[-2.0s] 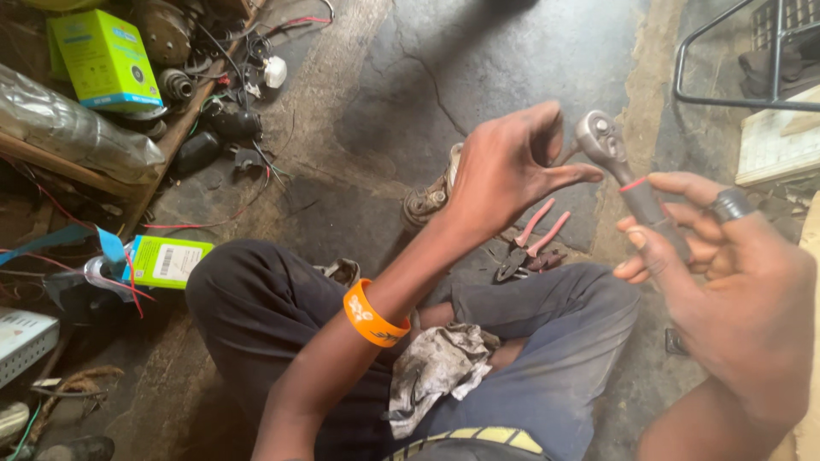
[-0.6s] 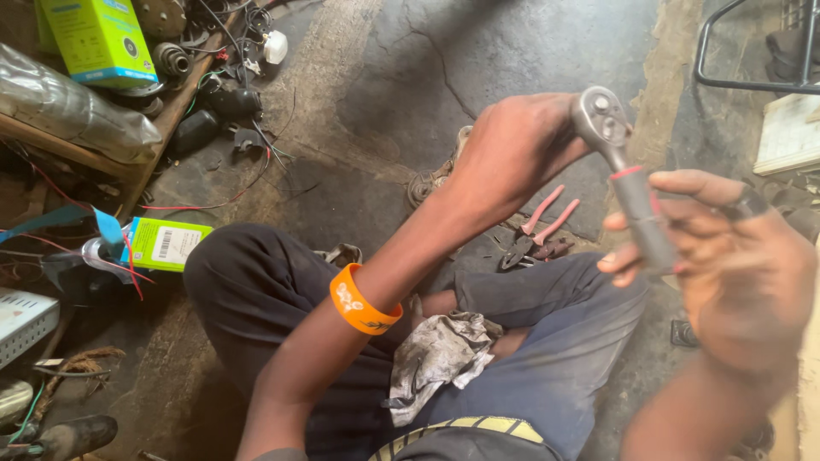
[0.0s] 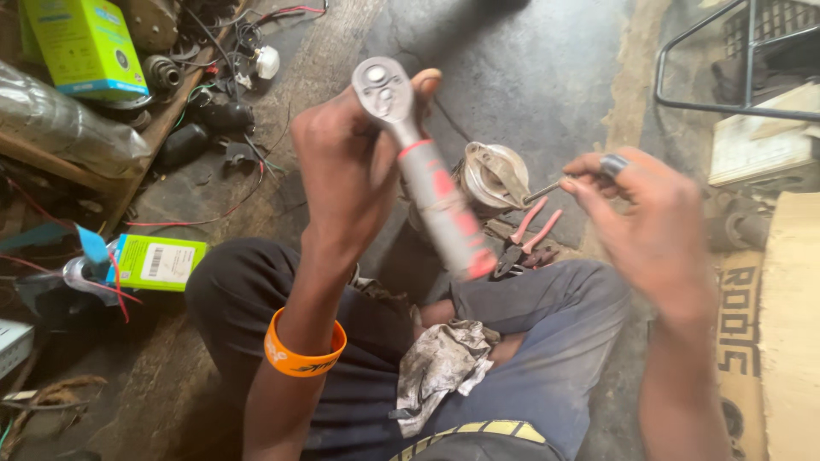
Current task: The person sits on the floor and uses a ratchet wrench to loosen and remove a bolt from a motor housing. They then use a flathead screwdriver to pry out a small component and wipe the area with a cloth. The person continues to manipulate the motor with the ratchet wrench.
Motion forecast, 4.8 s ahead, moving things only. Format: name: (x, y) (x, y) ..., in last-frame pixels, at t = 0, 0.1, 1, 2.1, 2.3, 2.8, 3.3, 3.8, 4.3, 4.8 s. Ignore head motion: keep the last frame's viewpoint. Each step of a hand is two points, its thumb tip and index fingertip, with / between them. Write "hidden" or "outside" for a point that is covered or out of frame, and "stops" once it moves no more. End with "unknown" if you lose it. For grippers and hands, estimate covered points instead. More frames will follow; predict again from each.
ratchet wrench with red and grey handle: (423, 166) (390, 178) (367, 185) (286, 152) (272, 150) (294, 156) (271, 153) (350, 157) (546, 292) (496, 315)
small round metal cap: hidden hidden hidden hidden hidden hidden (501, 172) (501, 172) (501, 172) (498, 156)
left hand: (428, 88)/(432, 76) (425, 83)/(421, 96) (427, 98)/(409, 134) (317, 51)/(317, 86) (323, 65)/(327, 96) (340, 67)/(330, 111) (328, 63)/(321, 91) (377, 94)/(364, 100) (513, 282)/(512, 274) (487, 188)/(487, 166)
right hand: (568, 180)/(574, 169) (603, 171)/(602, 160) (590, 172)/(594, 161) (488, 153)/(481, 144) (560, 134)/(551, 126) (520, 182)/(531, 157) (487, 134)/(487, 130) (518, 118)/(508, 111) (536, 313)/(534, 257) (487, 290)/(472, 290)

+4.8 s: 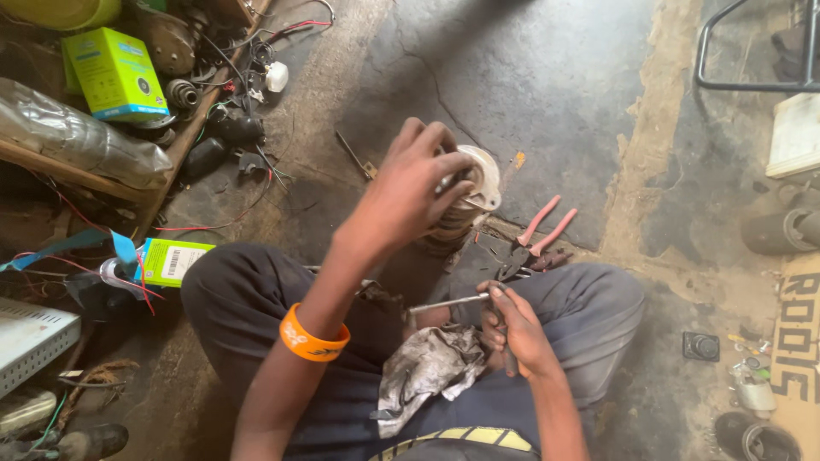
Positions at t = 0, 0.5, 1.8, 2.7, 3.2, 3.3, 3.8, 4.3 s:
ratchet wrench with red and grey handle: (500, 320) (515, 319) (556, 217) (563, 217) (556, 174) (535, 178) (519, 169) (519, 169)
brass strip with holes: (370, 170) (370, 170) (370, 170) (410, 193) (364, 154) stops
small round metal cap: (465, 157) (459, 140) (359, 141) (339, 156) stops
starter solenoid: (412, 210) (412, 210) (412, 210) (412, 210) (412, 210) (412, 210) (448, 240) (494, 237)
left hand: (469, 189)/(468, 167) (465, 160)/(448, 140) (372, 134)/(362, 133) (404, 174)/(411, 175) (426, 158)/(428, 156) (423, 201)/(434, 183) (477, 268)/(428, 234) (486, 289)/(470, 262)
right hand: (494, 294)/(480, 293) (494, 295)/(482, 294) (573, 212)/(576, 203) (587, 213)/(586, 208) (567, 185)/(574, 167) (551, 188)/(558, 172) (475, 229)/(472, 181) (525, 199)/(513, 172)

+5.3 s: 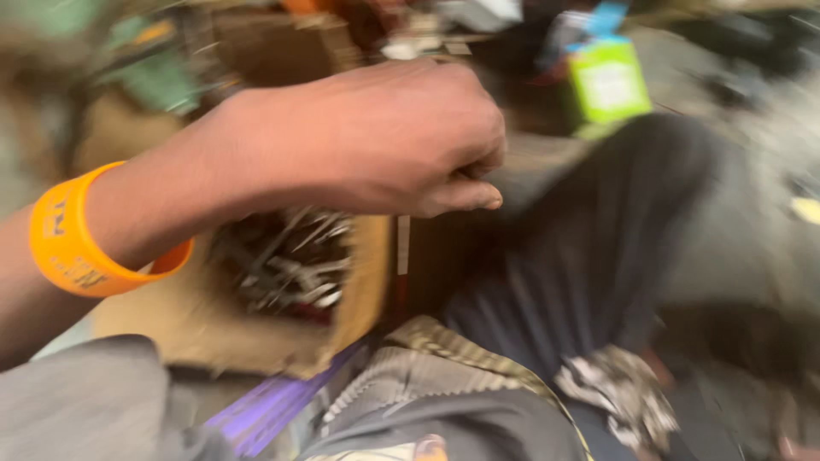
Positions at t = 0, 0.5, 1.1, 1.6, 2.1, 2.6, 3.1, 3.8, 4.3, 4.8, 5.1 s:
starter motor housing: hidden hidden hidden outside outside outside outside outside (799, 385) outside outside
left hand: (486, 206)/(449, 175) (319, 187)/(315, 188) (310, 176)/(305, 177) (590, 92)/(584, 77) outside outside outside outside outside outside outside

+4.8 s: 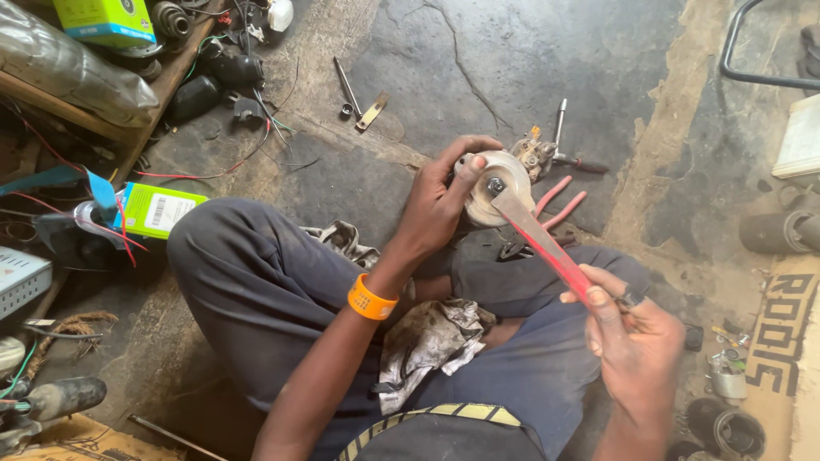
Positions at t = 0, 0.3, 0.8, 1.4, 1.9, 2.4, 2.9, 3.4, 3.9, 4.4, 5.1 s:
red flat chisel: (557, 259) (560, 256) (581, 251) (570, 246) (558, 269) (562, 263) (559, 268) (568, 284) (585, 287) (582, 283) (561, 301)
pliers with pink handles: (545, 218) (545, 218) (545, 218) (545, 218) (545, 218) (545, 218) (545, 218) (550, 205) (570, 209) (600, 397) (610, 400)
left hand: (483, 156)/(497, 148) (478, 157)/(497, 151) (482, 159)/(500, 146) (489, 198)/(501, 171) (486, 205)/(506, 176) (482, 193)/(509, 147) (597, 296)/(619, 253) (585, 295)/(580, 282) (602, 296)/(589, 284) (599, 290)/(589, 276) (576, 316)/(565, 298)
right hand: (594, 292)/(589, 268) (607, 288)/(597, 266) (636, 278)/(622, 254) (618, 288)/(599, 254) (600, 310)/(571, 278) (603, 305)/(583, 270) (618, 319)/(598, 335) (576, 225)/(561, 192) (583, 226)/(594, 210) (623, 378)/(654, 375) (571, 389)/(588, 399)

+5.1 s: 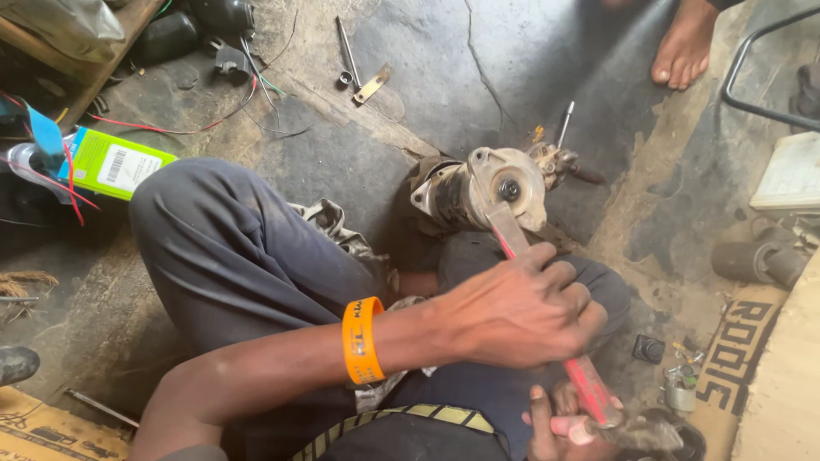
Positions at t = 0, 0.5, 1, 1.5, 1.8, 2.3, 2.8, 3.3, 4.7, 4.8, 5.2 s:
red flat chisel: (551, 314) (534, 308) (534, 306) (477, 314) (368, 96) (381, 117) (374, 107) (274, 89) (381, 150) stops
pliers with pink handles: (600, 429) (590, 426) (591, 435) (612, 317) (549, 232) hidden hidden hidden hidden hidden hidden
small metal retaining ring: hidden hidden hidden hidden hidden (521, 196) (529, 197) (471, 77) (362, 61) stops
left hand: (564, 331)/(555, 312) (549, 333)/(546, 309) (539, 334)/(538, 307) (499, 327)/(505, 300) (388, 112)/(377, 107) (402, 132)/(388, 129) (405, 117)/(388, 116) (311, 83)/(318, 92) (379, 175)/(366, 160) (377, 180)/(365, 162) (382, 180)/(377, 171)
right hand: (539, 394)/(555, 405) (529, 395)/(549, 411) (525, 410)/(551, 402) (565, 317)/(615, 295) (544, 202)/(555, 202) (557, 221)/(558, 180) (551, 218)/(582, 207) (480, 96)/(479, 77) (527, 224)/(529, 184) (522, 220)/(530, 184) (523, 224)/(541, 189)

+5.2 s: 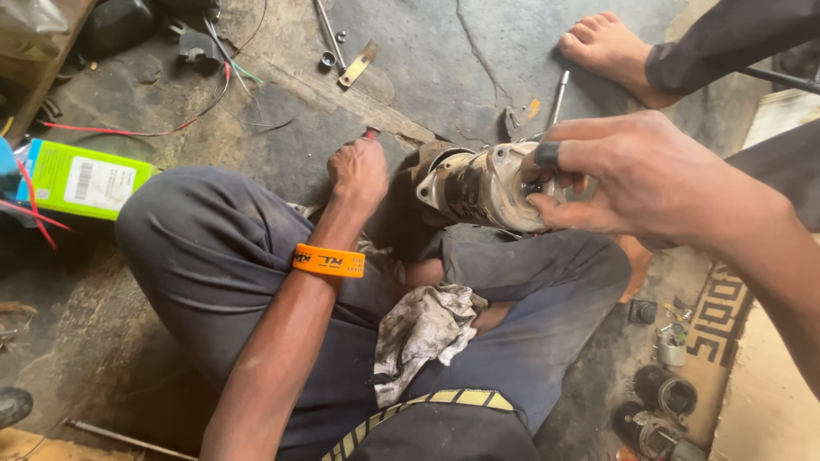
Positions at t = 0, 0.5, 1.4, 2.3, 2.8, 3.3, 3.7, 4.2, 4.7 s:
red flat chisel: (369, 137) (370, 137) (368, 138) (365, 139) (356, 179) stops
dirty white cloth: (424, 333) (424, 333) (424, 333) (424, 333) (424, 333) (449, 310) (468, 293) (465, 337) (524, 354)
left hand: (370, 164)/(364, 155) (371, 167)/(366, 158) (367, 168)/(362, 159) (365, 167)/(358, 159) (390, 239)/(393, 234) (444, 252)/(437, 243) (506, 342)/(514, 327) (538, 263)/(534, 241) (526, 186)/(524, 182)
right hand: (537, 212)/(553, 174) (542, 194)/(560, 176) (539, 195)/(556, 173) (524, 198)/(547, 177) (583, 279)/(588, 267) (467, 245)/(466, 229) (490, 284)/(474, 257) (534, 333)/(499, 312) (542, 359)/(531, 344)

